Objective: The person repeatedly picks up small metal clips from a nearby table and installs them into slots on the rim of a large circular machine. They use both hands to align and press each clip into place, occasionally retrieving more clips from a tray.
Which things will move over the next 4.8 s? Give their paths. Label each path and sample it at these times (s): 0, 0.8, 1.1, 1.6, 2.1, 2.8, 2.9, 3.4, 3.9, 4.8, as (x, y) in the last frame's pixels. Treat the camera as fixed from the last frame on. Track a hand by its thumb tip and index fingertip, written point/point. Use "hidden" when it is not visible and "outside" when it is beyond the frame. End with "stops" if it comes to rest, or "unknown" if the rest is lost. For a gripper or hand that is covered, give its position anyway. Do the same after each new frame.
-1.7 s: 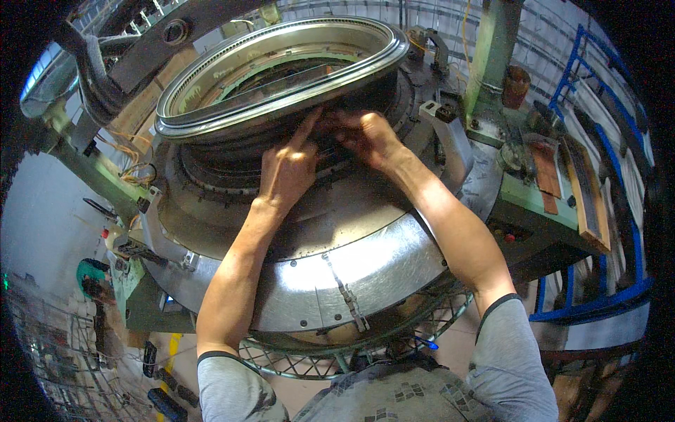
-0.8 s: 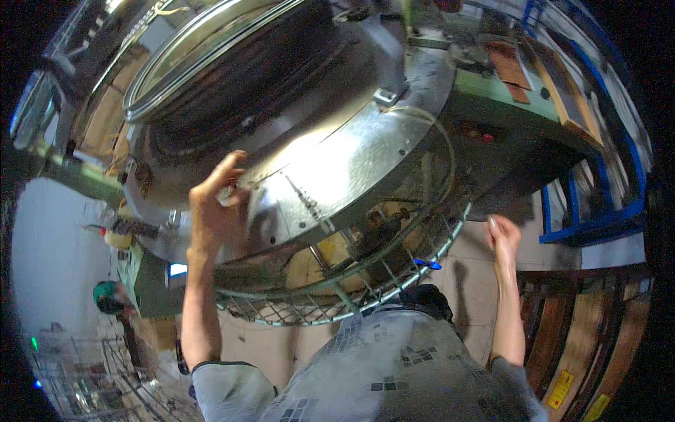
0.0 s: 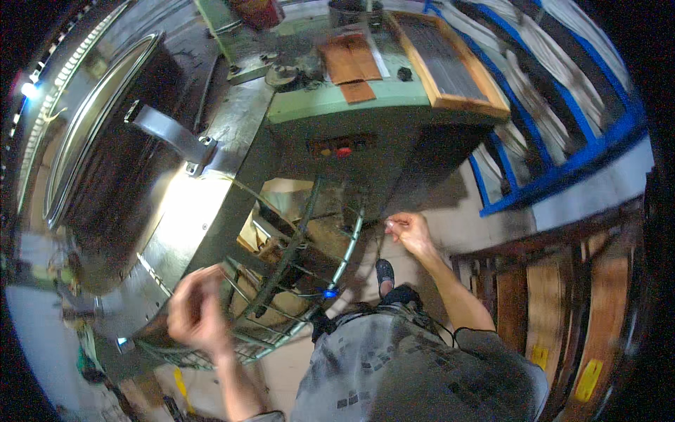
wide bundle of metal needles: hidden hidden hidden hidden hidden (451, 93) (455, 93) (454, 89) (464, 71) (379, 287)
left hand: (215, 276)/(206, 265) (339, 149)/(344, 151) (345, 146)/(351, 144) (370, 163)/(343, 151) (377, 159)/(351, 146) (379, 159)/(355, 146) (381, 153)/(360, 137) (409, 126)/(401, 114) (438, 115)/(425, 99) (386, 282)/(375, 268)
right hand: (388, 222)/(386, 220) (439, 193)/(436, 190) (492, 125)/(487, 125) (466, 93)/(457, 84) (461, 101)/(455, 92) (461, 92)/(458, 86) (460, 91)/(457, 86) (462, 92)/(462, 86) (467, 71)/(462, 61) (379, 175)/(374, 163)

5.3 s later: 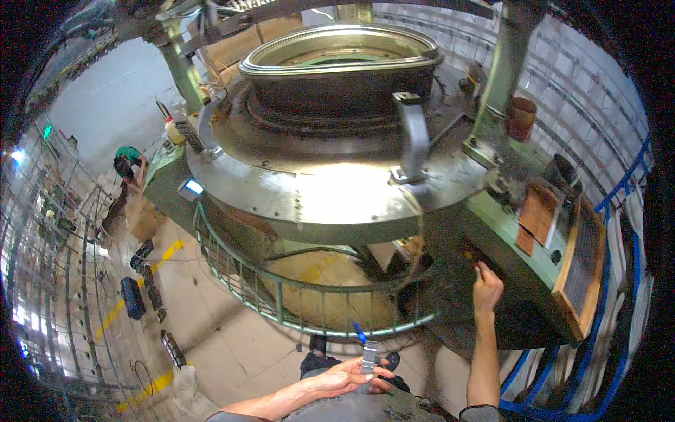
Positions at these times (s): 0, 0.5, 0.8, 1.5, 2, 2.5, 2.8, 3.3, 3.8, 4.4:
wide bundle of metal needles: (368, 364) (296, 323) (292, 322) (285, 306) (284, 305) (262, 302) (248, 292) (208, 279) (203, 283) (226, 239)
blue air blow gun: (360, 333) (360, 333) (360, 333) (360, 333) (360, 333) (360, 333) (368, 338) (232, 325) (305, 319) hidden
left hand: (370, 374)/(384, 362) (294, 331)/(314, 322) (292, 330)/(312, 320) (291, 309)/(304, 296) (293, 307)/(300, 291) (276, 306)/(279, 287) (254, 296)/(259, 280) (210, 279)/(212, 263) (208, 284)/(215, 271) (229, 244)/(246, 232)
right hand: (478, 267)/(481, 261) (491, 269)/(496, 271) (493, 266)/(493, 272) (490, 267)/(491, 277) (390, 335)/(402, 327) (362, 342)/(376, 336) (375, 335)/(379, 333) (246, 333)/(255, 339) (316, 321)/(321, 315) (236, 282)/(238, 267)

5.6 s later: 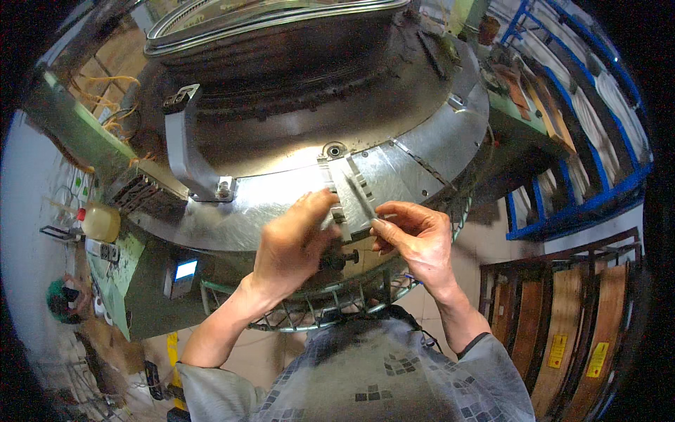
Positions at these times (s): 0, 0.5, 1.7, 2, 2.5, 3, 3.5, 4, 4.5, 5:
narrow bundle of metal needles: (360, 196) (308, 155) (383, 289) (379, 287) (379, 283) (378, 283) (367, 285) (334, 289) (343, 301) (358, 304)
left hand: (328, 230)/(328, 197) (320, 176)/(305, 146) (384, 300)/(382, 284) (380, 296)/(379, 280) (373, 299)/(372, 289) (366, 301)/(368, 294) (357, 302)/(360, 292) (337, 297)/(336, 280) (349, 308)/(347, 288) (363, 310)/(361, 289)
right hand: (374, 222)/(374, 210) (334, 202)/(335, 176) (385, 270)/(384, 249) (381, 272)/(383, 250) (376, 269)/(378, 269) (376, 267)/(378, 269) (375, 267)/(372, 270) (327, 272)/(326, 275) (341, 275)/(336, 274) (358, 280)/(352, 272)

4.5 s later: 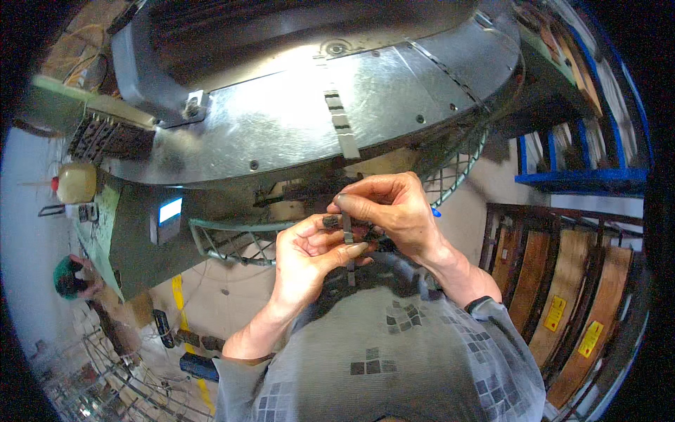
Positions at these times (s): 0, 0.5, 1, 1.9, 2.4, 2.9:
narrow bundle of metal needles: (348, 236) (366, 242) (296, 177) (299, 28) outside outside
left hand: (355, 246)/(353, 220) (372, 249)/(370, 222) (309, 195)/(293, 151) (307, 28)/outside outside outside
right hand: (345, 204)/(339, 202) (368, 211)/(360, 200) (453, 87)/(466, 75) (317, 46)/(301, 22) outside outside

